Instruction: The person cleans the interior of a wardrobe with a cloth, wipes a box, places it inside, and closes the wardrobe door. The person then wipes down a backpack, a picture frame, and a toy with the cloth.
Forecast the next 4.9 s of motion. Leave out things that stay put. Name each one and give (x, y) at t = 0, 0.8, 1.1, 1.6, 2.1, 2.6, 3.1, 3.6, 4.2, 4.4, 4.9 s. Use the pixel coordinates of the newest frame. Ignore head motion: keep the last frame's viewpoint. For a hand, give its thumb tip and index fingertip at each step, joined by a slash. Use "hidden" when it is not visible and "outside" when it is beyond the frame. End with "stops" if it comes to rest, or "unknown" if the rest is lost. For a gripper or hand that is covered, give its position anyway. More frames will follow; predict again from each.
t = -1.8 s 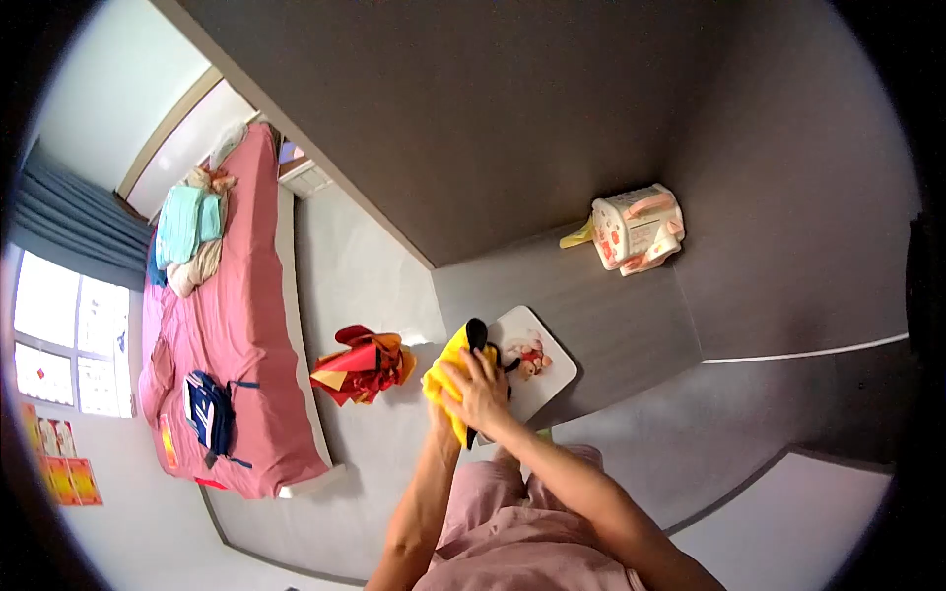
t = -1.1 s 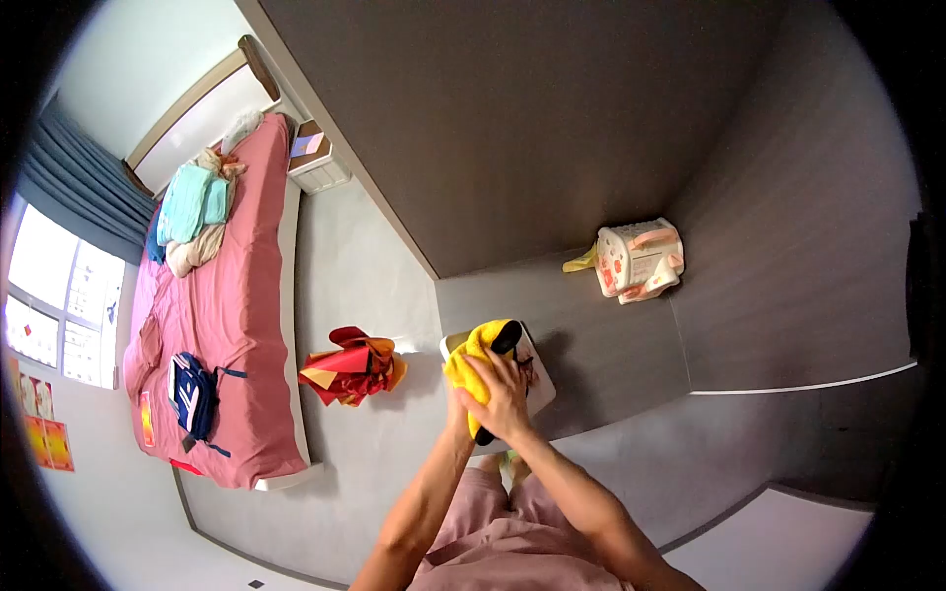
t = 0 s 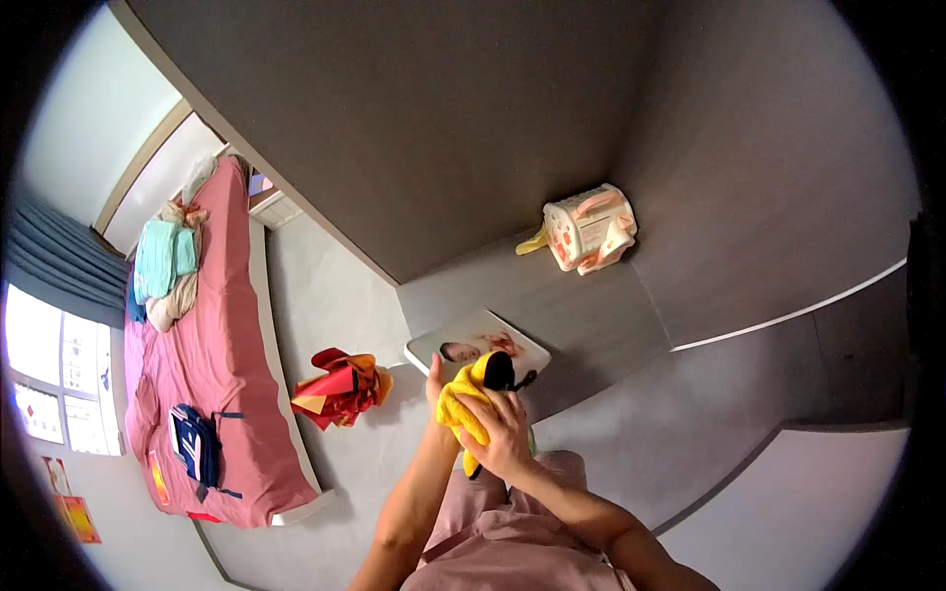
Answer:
yellow cleaning cloth with black trim: (470, 396) (423, 353) (438, 312) (468, 271) (504, 299) (311, 412) (270, 370) (230, 457) (249, 460) (245, 460) (238, 437)
white picture frame with baby photo: (476, 350) (472, 306) (456, 345) (464, 332) (445, 371) (393, 409) (267, 452) (235, 489) (222, 502) (231, 501) (237, 501)
left hand: (434, 351)/(482, 347) (441, 347)/(450, 335) (442, 370)/(446, 365) (458, 350)/(447, 340) (424, 398)/(420, 389) (369, 439)/(371, 430) (267, 480)/(275, 470) (237, 500)/(244, 496) (226, 509)/(229, 511) (241, 504)/(244, 510) (234, 442)/(237, 433)
right hand: (465, 415)/(467, 384) (425, 388)/(404, 359) (434, 339)/(423, 313) (457, 284)/(454, 256) (498, 288)/(495, 267) (339, 458)/(297, 440) (280, 361)/(262, 337) (237, 454)/(225, 443) (258, 453)/(249, 443) (254, 450)/(245, 441) (242, 424)/(241, 410)

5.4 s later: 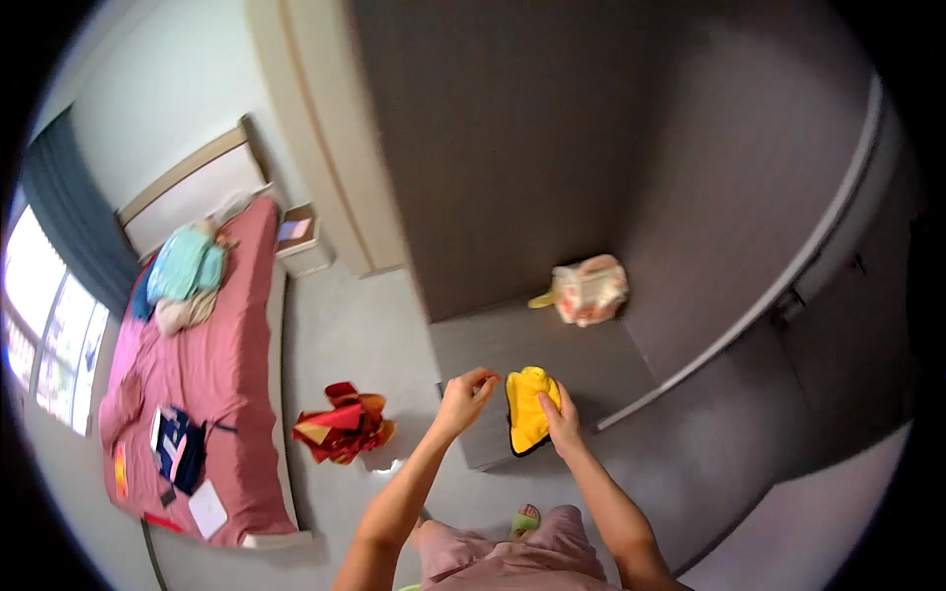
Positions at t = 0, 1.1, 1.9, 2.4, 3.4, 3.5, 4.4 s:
yellow cleaning cloth with black trim: (529, 406) (642, 388) (622, 375) (634, 377) (619, 343) stops
white and pink toy house box: (590, 290) (580, 289) (528, 368) stops
yellow paper slip: (541, 300) (541, 300) (541, 300) (550, 294) (574, 332) stops
left hand: (494, 377)/(494, 374) (581, 278)/(580, 273) (521, 340)/(514, 337) (539, 304)/(532, 305) (568, 296)/(566, 288) (567, 302)/(565, 298) (553, 292)/(558, 282)
right hand: (542, 390)/(542, 377) (662, 365)/(662, 360) (634, 350)/(631, 344) (646, 350)/(645, 345) (623, 321)/(632, 307) (612, 301)/(617, 289) (583, 272)/(589, 270)

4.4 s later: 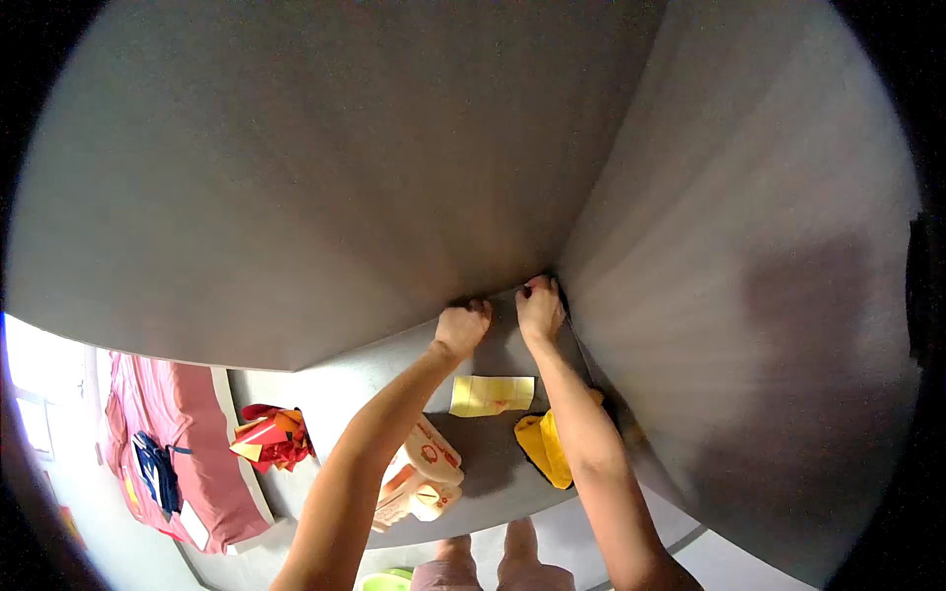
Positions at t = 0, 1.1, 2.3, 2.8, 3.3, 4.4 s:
yellow paper slip: (492, 394) (490, 395) (447, 445) (341, 495) hidden hidden
left hand: (471, 321)/(481, 300) (464, 388)/(467, 368) (439, 411)/(449, 395) (326, 458)/(320, 462) (285, 523)/(321, 523) (260, 477)/(255, 468)
right hand: (522, 287)/(532, 283) (532, 396)/(543, 390) (447, 441)/(446, 425) (361, 524)/(346, 509) (320, 535)/(309, 526) (259, 481)/(260, 479)

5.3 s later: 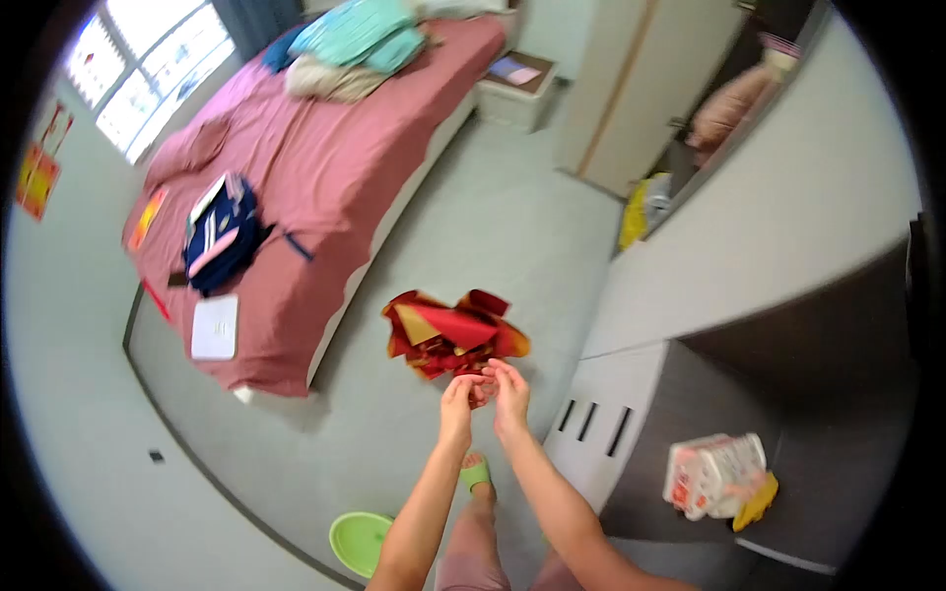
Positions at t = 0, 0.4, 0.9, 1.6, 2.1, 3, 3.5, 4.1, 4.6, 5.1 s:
yellow cleaning cloth with black trim: (757, 501) (757, 501) (746, 495) (768, 521) (748, 475) (765, 493) (766, 485) (777, 482) (746, 492) (744, 509)
white and pink toy house box: (714, 476) (714, 476) (714, 476) (714, 476) (711, 472) (736, 467) (737, 467) (740, 468) (752, 475) (741, 484)
left hand: (468, 376)/(479, 374) (732, 478)/(726, 491) (733, 513)/(722, 518) (774, 517)/(771, 503) (705, 479)/(713, 462) (736, 489)/(742, 475) (732, 490)/(742, 474) (733, 490)/(743, 475) (759, 478)/(767, 465) (751, 472)/(762, 463)
right hand: (499, 363)/(490, 356) (754, 517)/(753, 508) (754, 491)/(776, 478) (774, 539)/(798, 509) (730, 500)/(749, 478) (758, 497)/(782, 473) (755, 494)/(775, 471) (769, 491)/(789, 469) (753, 495)/(765, 476) (752, 511)/(768, 489)

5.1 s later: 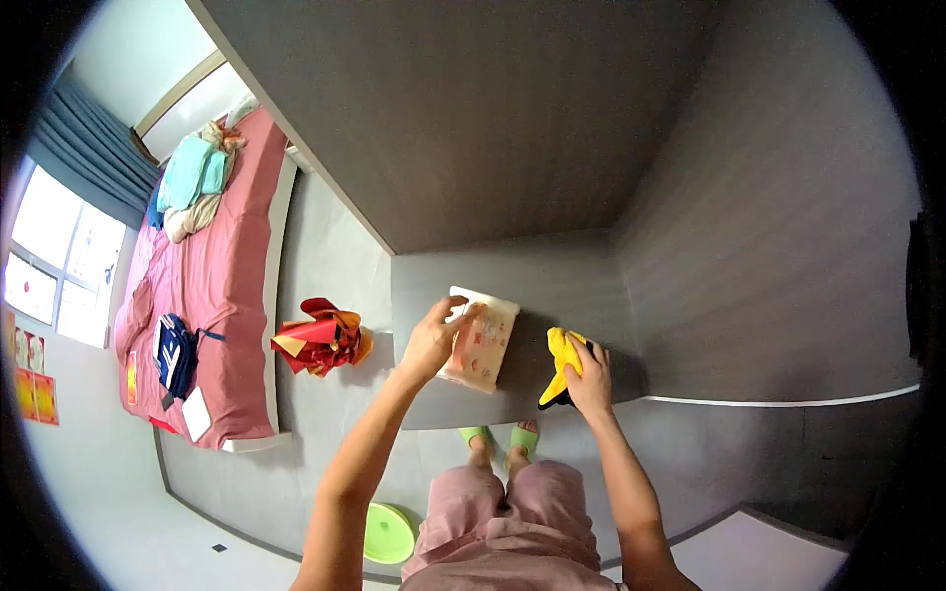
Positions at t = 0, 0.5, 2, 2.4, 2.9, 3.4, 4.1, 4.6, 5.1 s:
yellow cleaning cloth with black trim: (565, 363) (522, 339) (512, 323) (511, 318) (507, 314) (541, 341) (515, 374) stops
white and pink toy house box: (477, 340) (471, 334) (458, 327) (455, 326) (454, 324) (462, 330) (464, 319) stops
left hand: (456, 325)/(472, 311) (467, 350)/(461, 329) (468, 343)/(459, 326) (469, 344)/(458, 326) (467, 338)/(456, 324) (466, 340)/(454, 325) (461, 342)/(453, 321) stops
right hand: (567, 362)/(571, 331) (505, 354)/(502, 320) (487, 325)/(489, 297) (479, 317)/(482, 294) (468, 315)/(475, 293) (531, 337)/(532, 311) (506, 379)/(486, 361) (498, 376)/(475, 359) (490, 381)/(472, 361)

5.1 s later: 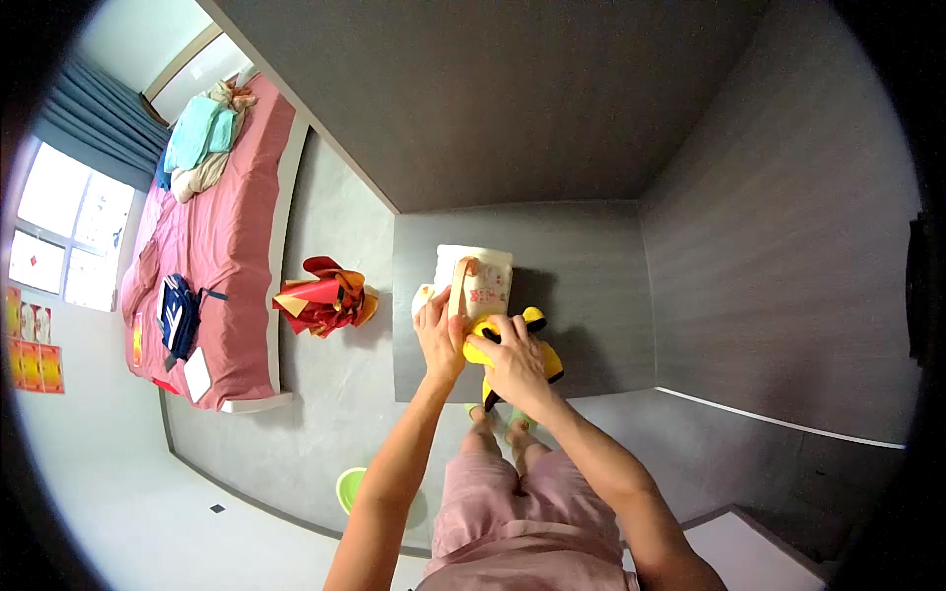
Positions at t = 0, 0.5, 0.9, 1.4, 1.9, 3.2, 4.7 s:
yellow cleaning cloth with black trim: (511, 352) (509, 357) (550, 345) (538, 292) (538, 300) (543, 291) (554, 281)
white and pink toy house box: (470, 291) (469, 292) (477, 309) (470, 314) (471, 320) (488, 274) (497, 281)
left hand: (458, 312)/(457, 289) (457, 313)/(457, 290) (464, 329)/(462, 300) (474, 331)/(456, 305) (476, 336)/(460, 310) (496, 318)/(456, 271) (493, 323)/(459, 270)
right hand: (490, 356)/(472, 334) (489, 358)/(476, 334) (554, 340)/(551, 310) (518, 292)/(500, 278) (522, 306)/(505, 292) (500, 288)/(503, 265) (552, 289)/(555, 249)

